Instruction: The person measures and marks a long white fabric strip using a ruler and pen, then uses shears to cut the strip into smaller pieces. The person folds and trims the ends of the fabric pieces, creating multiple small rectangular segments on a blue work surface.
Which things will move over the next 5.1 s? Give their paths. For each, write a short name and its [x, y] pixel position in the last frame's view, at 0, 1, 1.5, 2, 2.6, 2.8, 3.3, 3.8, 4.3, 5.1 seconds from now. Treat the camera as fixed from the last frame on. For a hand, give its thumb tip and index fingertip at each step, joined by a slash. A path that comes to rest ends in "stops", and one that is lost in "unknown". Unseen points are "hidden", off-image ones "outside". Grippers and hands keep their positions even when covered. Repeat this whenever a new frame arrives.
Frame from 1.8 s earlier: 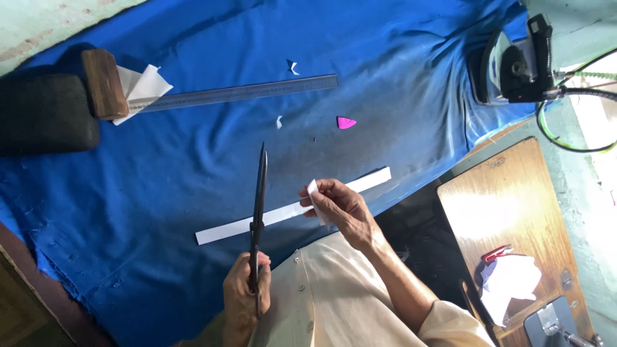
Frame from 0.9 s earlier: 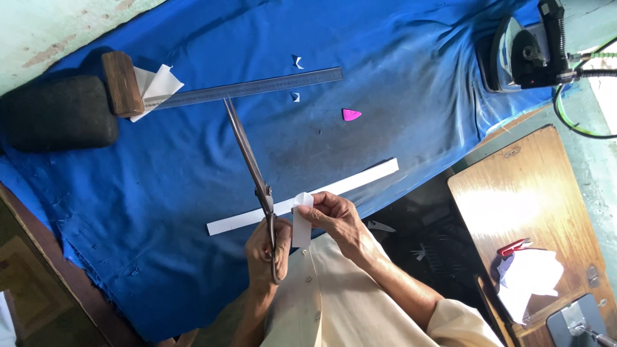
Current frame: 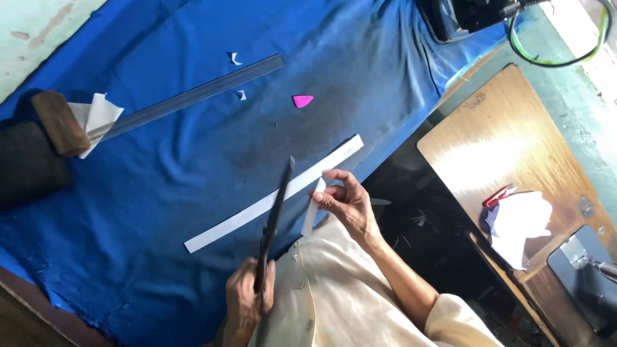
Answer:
large black tailor's shears: [271, 229] [264, 247] [263, 247] [266, 246] [258, 252] [260, 254] [261, 256] [269, 251] [311, 195] [325, 227]
short white fabric piece: [313, 206] [306, 204] [303, 202] [304, 196] [327, 185] [331, 188] [336, 190] [333, 179] [345, 207] [400, 211]
left hand: [271, 265]/[264, 280] [257, 285]/[252, 288] [256, 284]/[251, 288] [258, 283]/[254, 289] [248, 286]/[243, 287] [249, 286]/[244, 291] [250, 286]/[244, 289] [253, 283]/[246, 290] [315, 232]/[309, 239] [315, 251]/[304, 256]
right hand: [318, 198]/[323, 184] [312, 192]/[305, 183] [308, 188]/[300, 181] [306, 183]/[300, 179] [317, 187]/[306, 179] [322, 192]/[310, 186] [327, 195]/[315, 194] [343, 174]/[322, 176] [348, 202]/[343, 199] [408, 211]/[419, 195]

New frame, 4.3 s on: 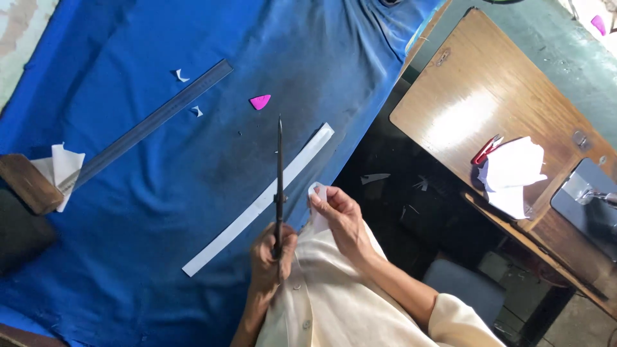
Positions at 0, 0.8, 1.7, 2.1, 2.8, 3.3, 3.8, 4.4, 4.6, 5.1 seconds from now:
large black tailor's shears: [280, 200] [304, 227] [284, 236] [281, 236] [281, 237] [280, 235] [281, 235] [280, 236] [279, 235] [287, 183]
short white fabric piece: [317, 204] [372, 196] [366, 197] [360, 196] [356, 195] [354, 194] [352, 194] [350, 191] [348, 190] [328, 191]
left hand: [290, 237]/[287, 245] [298, 253]/[289, 260] [273, 271]/[263, 273] [267, 270]/[262, 273] [268, 269]/[261, 276] [268, 268]/[261, 277] [266, 268]/[260, 278] [266, 267]/[259, 278] [266, 267]/[260, 278] [297, 222]/[294, 226]
right hand: [317, 199]/[314, 196] [381, 194]/[389, 175] [371, 197]/[378, 179] [367, 195]/[372, 177] [361, 195]/[368, 176] [358, 195]/[364, 176] [357, 195]/[364, 176] [354, 191]/[361, 173] [354, 189]/[359, 171] [345, 185]/[341, 176]

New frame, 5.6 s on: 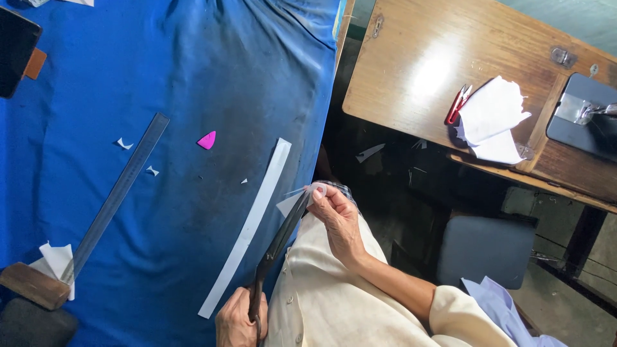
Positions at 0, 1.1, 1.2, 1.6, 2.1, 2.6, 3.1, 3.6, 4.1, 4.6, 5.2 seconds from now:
large black tailor's shears: [269, 256] [267, 259] [267, 258] [265, 259] [252, 247] [218, 195] [244, 218] [280, 257] [287, 253] stops
short white fabric piece: [296, 200] [290, 205] [290, 204] [289, 204] [290, 204] [279, 221] [311, 195] [335, 189] [337, 185] [329, 187] [318, 193]
left hand: [264, 295]/[259, 299] [264, 293]/[260, 297] [265, 293]/[260, 297] [263, 292]/[259, 297] [257, 280]/[259, 288] [263, 224]/[259, 224] [263, 251]/[264, 261] [281, 296]/[276, 297] [286, 291]/[280, 295] [286, 291]/[280, 302] [286, 291]/[280, 306]
right hand: [318, 196]/[308, 189] [307, 201]/[299, 192] [307, 201]/[298, 192] [305, 199]/[297, 191] [306, 197]/[304, 189] [289, 229]/[291, 197] [312, 218]/[304, 206] [332, 205]/[336, 175] [333, 204]/[338, 175] [324, 208]/[329, 177] [315, 215]/[315, 186]

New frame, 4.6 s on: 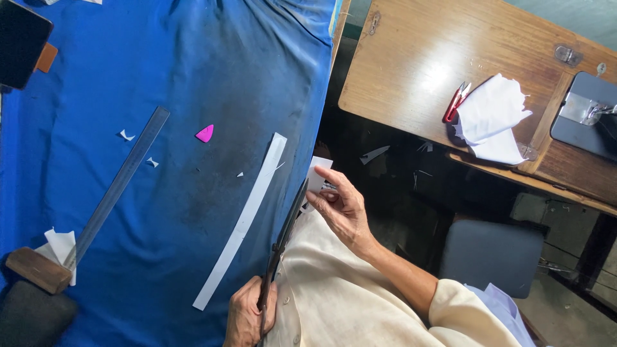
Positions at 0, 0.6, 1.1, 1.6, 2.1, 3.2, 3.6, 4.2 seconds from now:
large black tailor's shears: [278, 250] [278, 248] [276, 252] [274, 254] [276, 249] [272, 245] [262, 248] [223, 277]
short white fabric piece: [316, 179] [307, 185] [307, 186] [315, 192] [312, 191] [303, 188] [311, 182] [179, 97]
left hand: [275, 284]/[269, 295] [275, 284]/[268, 299] [275, 287]/[271, 295] [271, 288]/[265, 294] [274, 282]/[269, 294] [270, 279]/[266, 292] [261, 281]/[260, 293] [250, 299]/[257, 309]
right hand: [311, 200]/[316, 169] [300, 206]/[301, 177] [302, 202]/[311, 163] [315, 202]/[307, 194] [308, 199]/[297, 187] [301, 190]/[291, 174] [325, 155]/[293, 167] [228, 133]/[249, 107]

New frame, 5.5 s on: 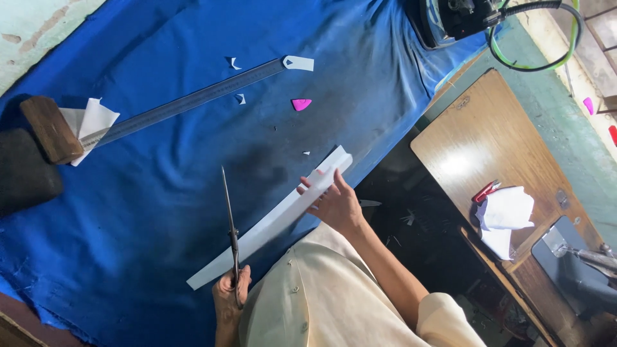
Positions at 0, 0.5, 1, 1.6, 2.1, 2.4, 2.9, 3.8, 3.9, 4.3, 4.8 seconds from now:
large black tailor's shears: [233, 237] [239, 244] [256, 264] [262, 263] [263, 261] [262, 261] [263, 259] [262, 258] stops
long white fabric strip: [275, 224] [308, 267] [355, 252] [355, 252] [354, 255] [355, 255] [354, 256] [353, 255] stops
long white fabric strip: [273, 216] [318, 167] stops
left hand: [248, 268]/[247, 280] [244, 283]/[237, 299] [249, 303]/[242, 302] [255, 299]/[246, 306] [252, 298]/[245, 305] [252, 296]/[246, 303] [253, 297]/[247, 304] [254, 294]/[247, 300] [255, 293]/[248, 300] [254, 290]/[249, 298] [252, 291]/[246, 292]
right hand: [332, 175]/[313, 173] [313, 204]/[303, 194] [329, 219]/[314, 214] [337, 218]/[320, 202] [337, 218]/[321, 202] [336, 217]/[321, 203] [336, 217]/[321, 202] [334, 214]/[319, 199] [333, 214]/[318, 199] [333, 212]/[318, 199] [334, 205]/[321, 189]

